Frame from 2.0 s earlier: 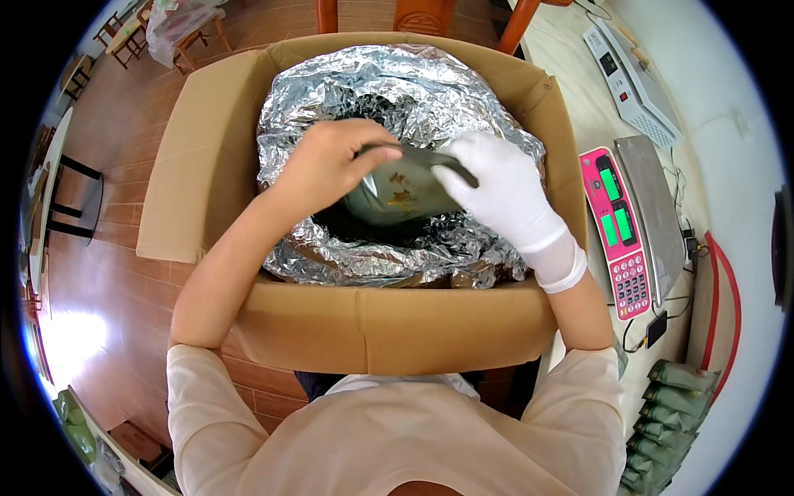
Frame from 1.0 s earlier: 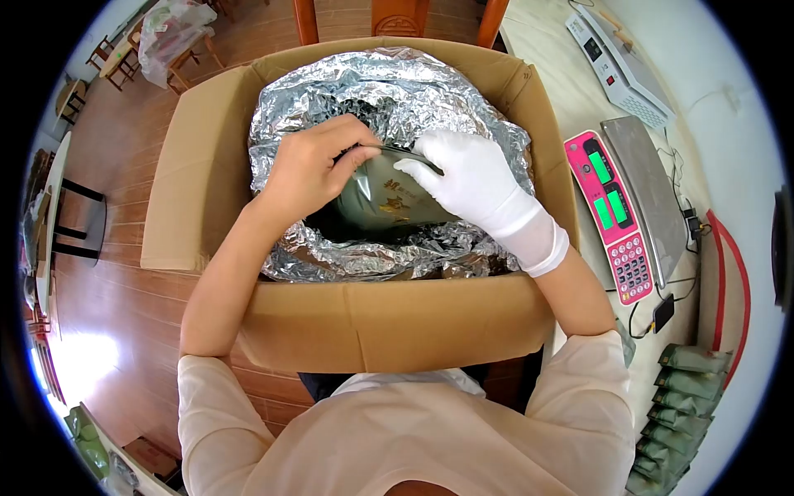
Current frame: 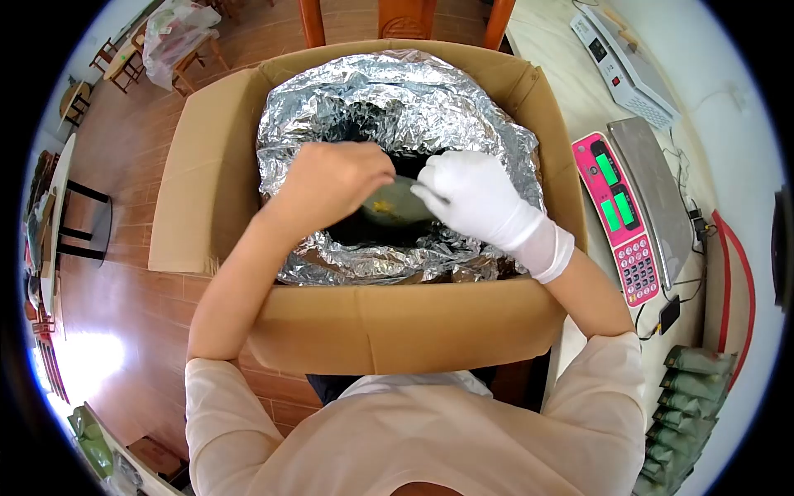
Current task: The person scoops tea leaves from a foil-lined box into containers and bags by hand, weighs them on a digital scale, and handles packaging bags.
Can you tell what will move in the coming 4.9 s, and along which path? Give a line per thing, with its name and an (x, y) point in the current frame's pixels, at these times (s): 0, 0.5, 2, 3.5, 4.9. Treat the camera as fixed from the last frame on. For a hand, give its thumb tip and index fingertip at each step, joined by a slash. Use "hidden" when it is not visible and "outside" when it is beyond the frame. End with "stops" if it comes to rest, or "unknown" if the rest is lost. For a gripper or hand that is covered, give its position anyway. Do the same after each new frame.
filled green tea pouch: (395, 202) (402, 206) (396, 213) (671, 242) (690, 390)
left hand: (385, 177)/(380, 172) (391, 179)/(388, 176) (372, 178)/(376, 170) (302, 118)/(304, 119) (593, 290)/(608, 233)
right hand: (420, 191)/(434, 190) (421, 190)/(442, 189) (397, 188)/(410, 183) (764, 286)/(758, 272) (692, 283)/(540, 195)

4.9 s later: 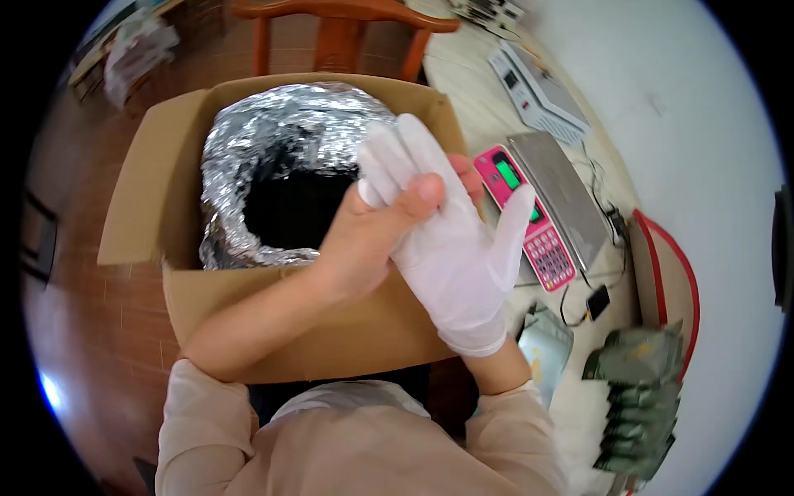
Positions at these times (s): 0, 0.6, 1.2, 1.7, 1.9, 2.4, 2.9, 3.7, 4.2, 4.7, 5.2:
empty green tea pouch: (546, 351) (546, 351) (546, 351) (546, 351) (546, 351) (547, 376) (185, 133) (307, 158) (334, 168) (325, 95) (317, 85)
left hand: (440, 182)/(462, 165) (475, 298)/(469, 247) (478, 283)/(449, 214) (493, 315)/(466, 253) (480, 336)/(472, 277) (408, 282)/(420, 259) (201, 122)/(201, 95) (273, 101)/(284, 116) (282, 122)/(294, 134) (287, 144)/(287, 140) (304, 143)/(300, 141)
right hand: (545, 184)/(401, 139) (616, 261)/(536, 97) (478, 185)/(548, 165) (506, 229)/(553, 222) (511, 293)/(553, 278) (582, 346)/(585, 348) (419, 153)/(381, 123) (288, 135)/(304, 141) (297, 141)/(311, 153) (289, 158)/(315, 133) (322, 147)/(328, 146)

